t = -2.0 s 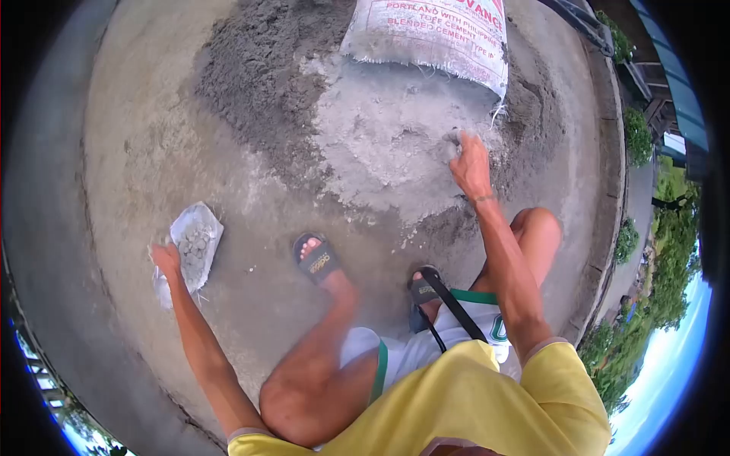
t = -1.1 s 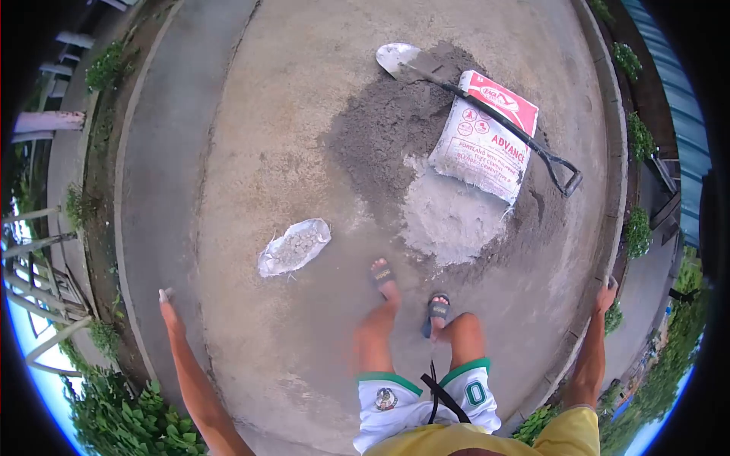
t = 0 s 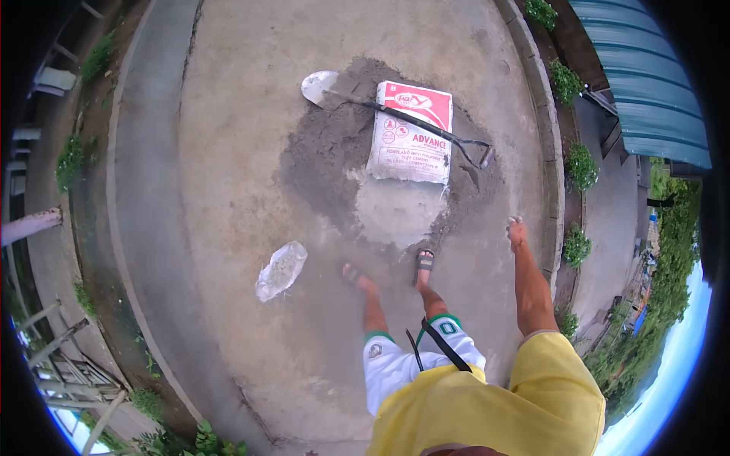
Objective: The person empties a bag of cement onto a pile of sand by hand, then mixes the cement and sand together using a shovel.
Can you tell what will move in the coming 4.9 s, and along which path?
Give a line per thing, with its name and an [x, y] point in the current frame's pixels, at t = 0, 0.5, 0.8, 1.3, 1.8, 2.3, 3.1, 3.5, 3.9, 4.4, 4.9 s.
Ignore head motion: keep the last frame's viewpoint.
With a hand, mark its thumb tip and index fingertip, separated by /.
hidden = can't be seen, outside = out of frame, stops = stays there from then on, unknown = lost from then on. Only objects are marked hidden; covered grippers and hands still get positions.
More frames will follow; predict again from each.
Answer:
shovel with black handle: [399, 115] [399, 115] [399, 86] [294, 33] [250, 28] [161, 52] [113, 132] [153, 135] stops
left hand: [304, 415]/[310, 415] [335, 447]/[338, 448] [395, 448]/[398, 446] [210, 371]/[219, 366] [257, 363]/[264, 355] [219, 314]/[229, 307] [104, 262]/[113, 262] [109, 221]/[118, 224] [121, 108]/[127, 115] outside outside
right hand: [508, 220]/[508, 217] [487, 156]/[482, 158] [468, 95]/[468, 95] outside outside [88, 33]/[84, 38] [53, 134]/[49, 133] [227, 22]/[232, 23] [327, 110]/[338, 115] [215, 136]/[217, 146] [240, 55]/[239, 57]

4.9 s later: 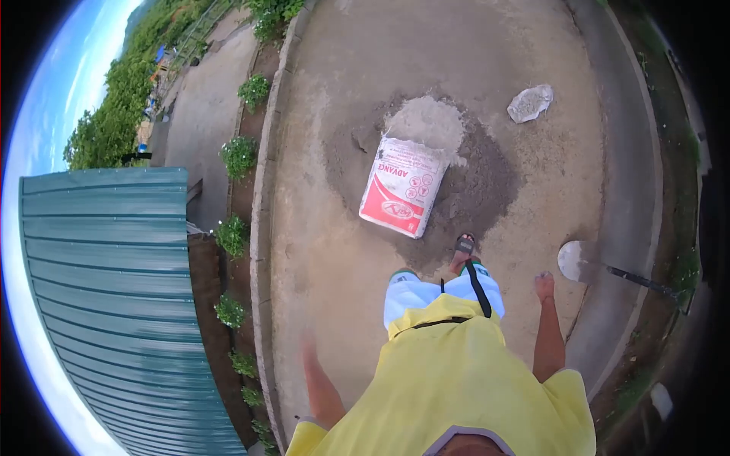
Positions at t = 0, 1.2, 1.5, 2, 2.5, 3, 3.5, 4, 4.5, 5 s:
white and red cement bag: [403, 186] [403, 184] [404, 183] [404, 198] [403, 198] [399, 202] [391, 225] [394, 211] [394, 226] [395, 254]
left hand: [307, 325]/[306, 326] [367, 181]/[371, 187] [369, 178]/[375, 182] [368, 199]/[372, 200] [377, 200]/[378, 199] [367, 204]/[364, 203] [359, 208]/[358, 215] [359, 189]/[357, 193] [360, 207]/[357, 208] [362, 234]/[362, 236]
right hand: [535, 282]/[536, 281] [436, 198]/[433, 205] [435, 207]/[431, 208] [437, 218]/[437, 220] [422, 219]/[430, 220] [422, 221]/[427, 227] [414, 233]/[419, 248] [427, 226]/[427, 238] [420, 241]/[420, 246] [414, 267]/[416, 271]

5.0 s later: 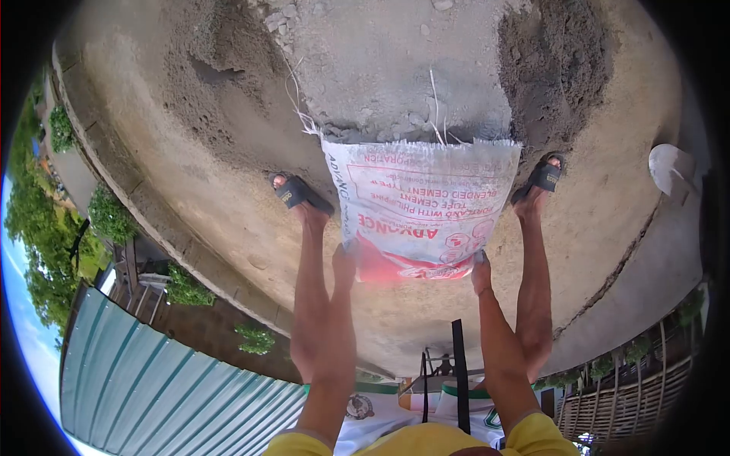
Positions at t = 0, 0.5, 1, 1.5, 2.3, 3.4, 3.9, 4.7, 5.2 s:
handful of grey cement lumps: hidden hidden [439, 2] [435, 29] [455, 0] [318, 16] [307, 35] [308, 57] [340, 56]
left hand: [354, 241]/[354, 239] [343, 235]/[347, 219] [389, 217]/[392, 201] [383, 204]/[387, 190] [302, 25]/[281, 7] [292, 48]/[276, 38] [265, 43]/[262, 40] [302, 78]/[293, 82] [302, 72]/[300, 75]
right hand: [476, 250]/[476, 246] [530, 171]/[532, 153] [445, 19]/[440, 1] [433, 24]/[433, 15] [451, 0]/outside [308, 12]/[309, 10] [308, 44]/[311, 37] [307, 69]/[307, 62] [339, 48]/[328, 49]

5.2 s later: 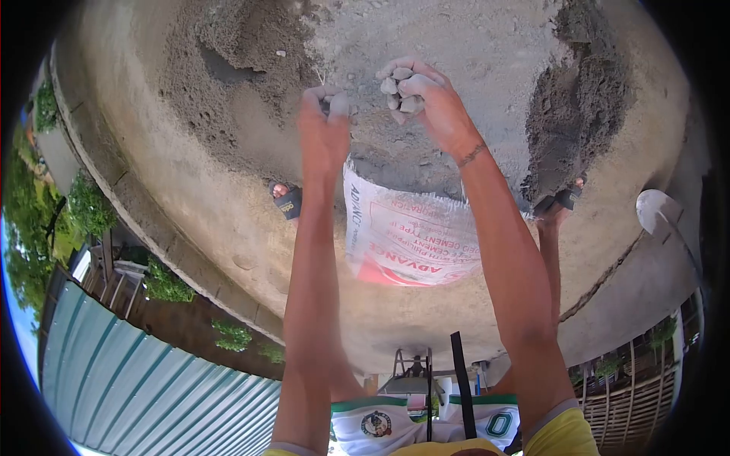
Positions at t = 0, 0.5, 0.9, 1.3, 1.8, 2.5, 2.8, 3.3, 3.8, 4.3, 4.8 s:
handful of grey cement lumps: [400, 91] [534, 106] hidden hidden hidden hidden hidden hidden hidden hidden hidden
handful of grey cement lumps: hidden hidden hidden hidden [538, 50] [490, 41] [544, 56] [516, 95] [537, 106] [538, 119] [485, 125]
left hand: [348, 95]/[341, 95] [504, 134]/[483, 105] [401, 20]/outside [503, 43]/[521, 27] [477, 53]/[487, 39] [479, 63]/[481, 46] [477, 72]/[481, 55] [479, 79]/[473, 83] [481, 79]/[470, 64] [496, 81]/[489, 82] [537, 164]/[525, 134]
right hand: [403, 82]/[387, 78] [549, 92]/[537, 85] unknown

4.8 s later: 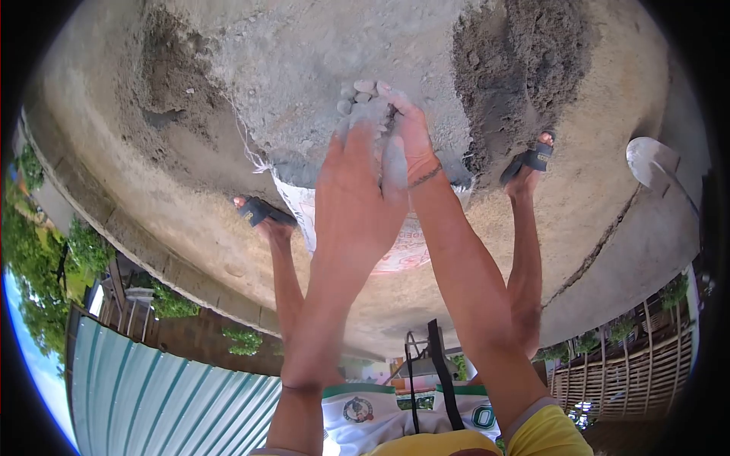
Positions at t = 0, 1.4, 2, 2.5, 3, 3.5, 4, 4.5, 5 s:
handful of grey cement lumps: [363, 105] [507, 71] hidden hidden hidden hidden hidden hidden hidden
handful of grey cement lumps: hidden hidden hidden hidden [329, 111] [368, 89] [322, 163] [328, 173] [315, 164]
left hand: [393, 136]/[377, 105] [417, 106]/[401, 84] [289, 125]/[256, 92] [283, 140]/[264, 117] [286, 137]/[268, 115] [256, 158]/[244, 145] [302, 170]/[295, 160] [298, 175]/[299, 163] [277, 180]/[280, 173]
right hand: [387, 85]/[362, 88] [527, 56]/[510, 48] [377, 118]/[378, 75] [321, 116]/[305, 97] [335, 115]/[322, 94] [364, 95]/[354, 73] [322, 171]/[318, 159] [342, 187]/[330, 180] [323, 182]/[311, 172]

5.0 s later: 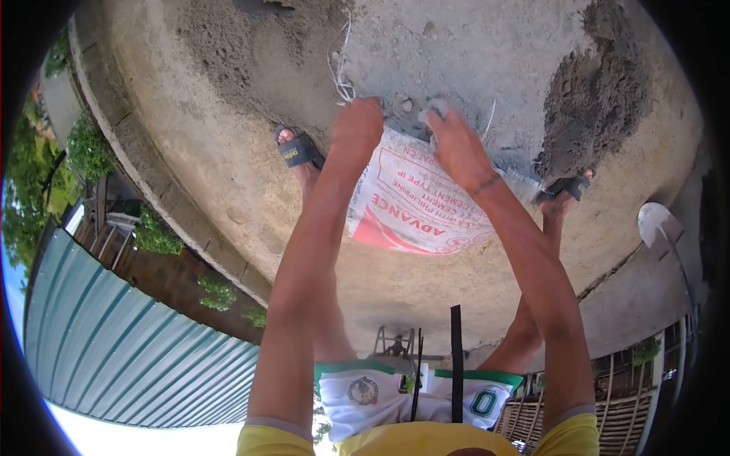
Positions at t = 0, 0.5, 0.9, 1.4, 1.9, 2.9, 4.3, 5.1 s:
handful of grey cement lumps: [435, 113] [412, 99] [417, 98] [410, 95] [428, 23] [414, 40] [550, 73] [512, 75]
left hand: [370, 117]/[372, 111] [389, 125]/[384, 112] [355, 72]/[349, 65] [338, 77]/[329, 69] [390, 60]/[359, 36] [401, 49]/[395, 31] [493, 28]/[509, 33] [394, 3]/outside
right hand: [435, 132]/[426, 118] [414, 103]/[409, 94] [419, 105]/[413, 91] [411, 108]/[407, 93] [424, 25]/[422, 12] [407, 37]/[392, 20] [558, 62]/[547, 48] [531, 60]/[512, 55]

